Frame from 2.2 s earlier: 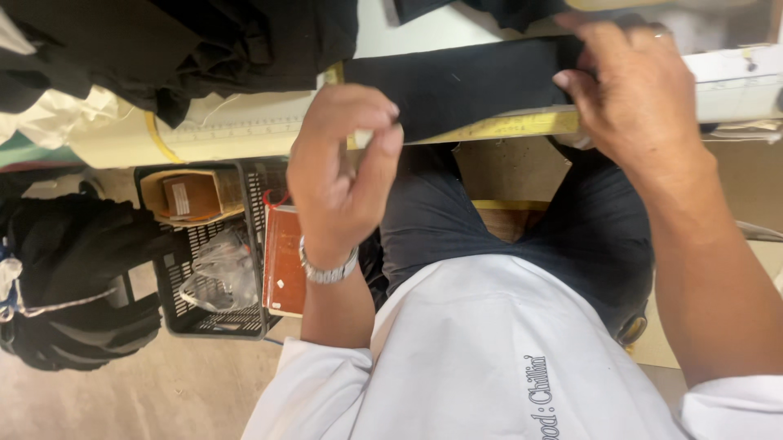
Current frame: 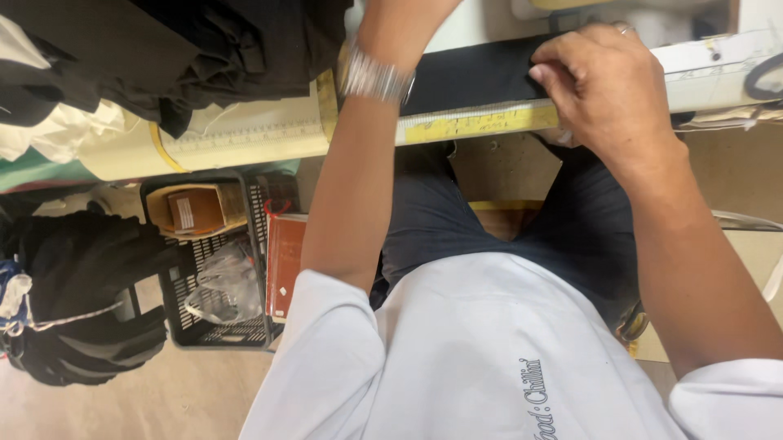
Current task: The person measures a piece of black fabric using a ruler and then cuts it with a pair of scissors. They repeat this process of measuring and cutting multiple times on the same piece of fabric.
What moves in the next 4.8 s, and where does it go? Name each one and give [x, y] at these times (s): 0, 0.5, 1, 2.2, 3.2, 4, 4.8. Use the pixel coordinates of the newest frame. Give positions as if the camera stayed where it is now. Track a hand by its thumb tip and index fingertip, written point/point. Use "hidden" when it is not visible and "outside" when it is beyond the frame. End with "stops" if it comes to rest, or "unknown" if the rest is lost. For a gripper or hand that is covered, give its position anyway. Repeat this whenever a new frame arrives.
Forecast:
black fabric strip: [465, 76] [441, 84] [446, 84] outside [434, 87] [545, 105] outside
right hand: [542, 65]/[546, 63] [534, 70]/[539, 59] [538, 74]/[545, 60] outside [534, 70]/[540, 68] [560, 85]/[547, 51] outside

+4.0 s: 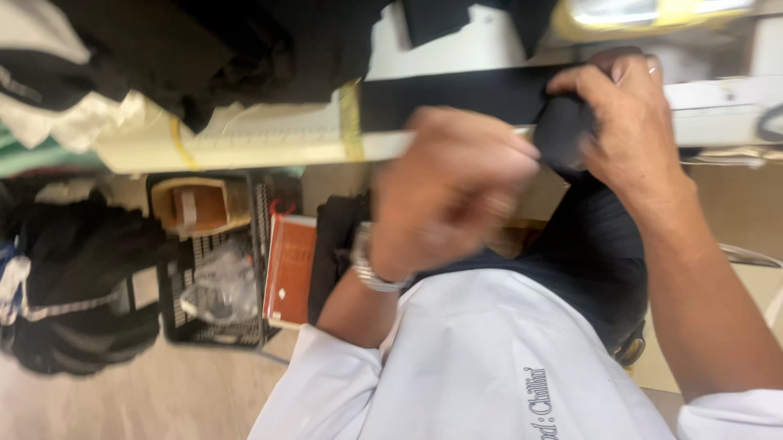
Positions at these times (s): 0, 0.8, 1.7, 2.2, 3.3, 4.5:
black fabric strip: [560, 128] outside [455, 101] [456, 100] outside [505, 133]
left hand: [501, 168]/[501, 182] outside [357, 113]/[355, 111] [369, 120]/[376, 118] outside [475, 199]/[498, 195]
right hand: [572, 110]/[561, 78] outside/[774, 6] [540, 102]/[552, 93] [542, 104]/[549, 71] outside [544, 106]/[542, 67]

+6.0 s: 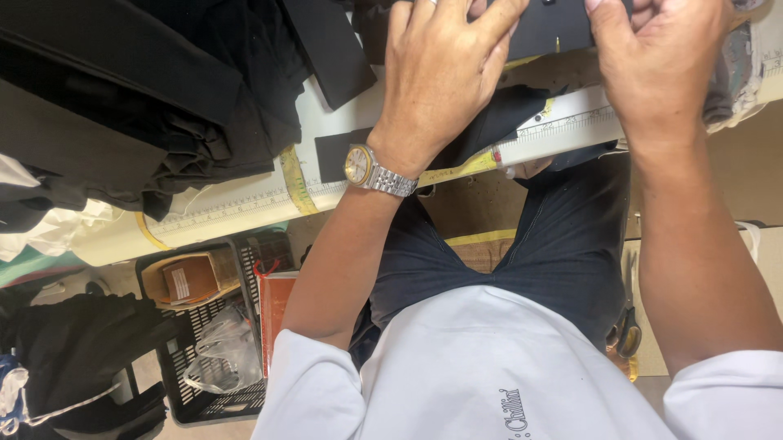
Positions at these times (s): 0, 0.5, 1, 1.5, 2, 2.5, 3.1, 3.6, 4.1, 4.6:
black fabric strip: [548, 27] [586, 59] [540, 122] [530, 123] [492, 130] [423, 135] [435, 132] [453, 127] [404, 141] [389, 145]
left hand: [500, 21]/outside [478, 77]/[478, 48] [484, 149]/[505, 139] [494, 153]/[503, 119] [427, 170]/[420, 131] [349, 145]/[336, 130] unknown
right hand: outside/[624, 18] [615, 36]/[637, 46] [560, 124]/[562, 116] [567, 104]/[578, 96] [592, 96]/[595, 78] [510, 103]/[523, 110] [506, 113]/[524, 116] [501, 109]/[519, 92] [483, 114]/[487, 111] [482, 122]/[488, 93]

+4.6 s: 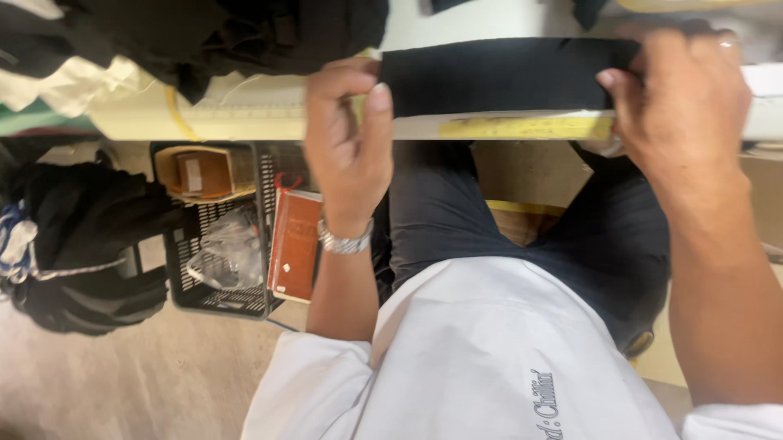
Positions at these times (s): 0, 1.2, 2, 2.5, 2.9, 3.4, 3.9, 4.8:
black fabric strip: [502, 76] outside outside outside [691, 95] [610, 107] [517, 77] [566, 84]
left hand: [380, 90]/[377, 85] outside outside [618, 6]/outside [461, 85]/[455, 82] [541, 121]/[564, 85] [426, 71]/[416, 47] [549, 77]/[557, 47]
right hand: [607, 76]/[632, 39] outside outside outside [710, 100]/[737, 95] [668, 101]/[693, 59] [623, 71]/[627, 45] [622, 81]/[644, 68]

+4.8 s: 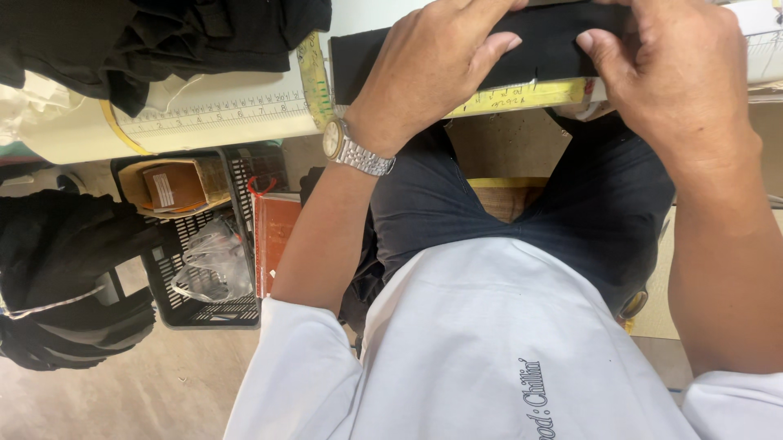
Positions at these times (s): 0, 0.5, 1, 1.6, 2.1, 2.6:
black fabric strip: [532, 46] [532, 45] [529, 45] outside outside outside
left hand: [513, 40]/[517, 5] [510, 29]/outside [507, 24]/[500, 19] outside outside unknown
right hand: [592, 36]/[613, 19] [591, 38]/[616, 23] [563, 29]/outside outside outside outside

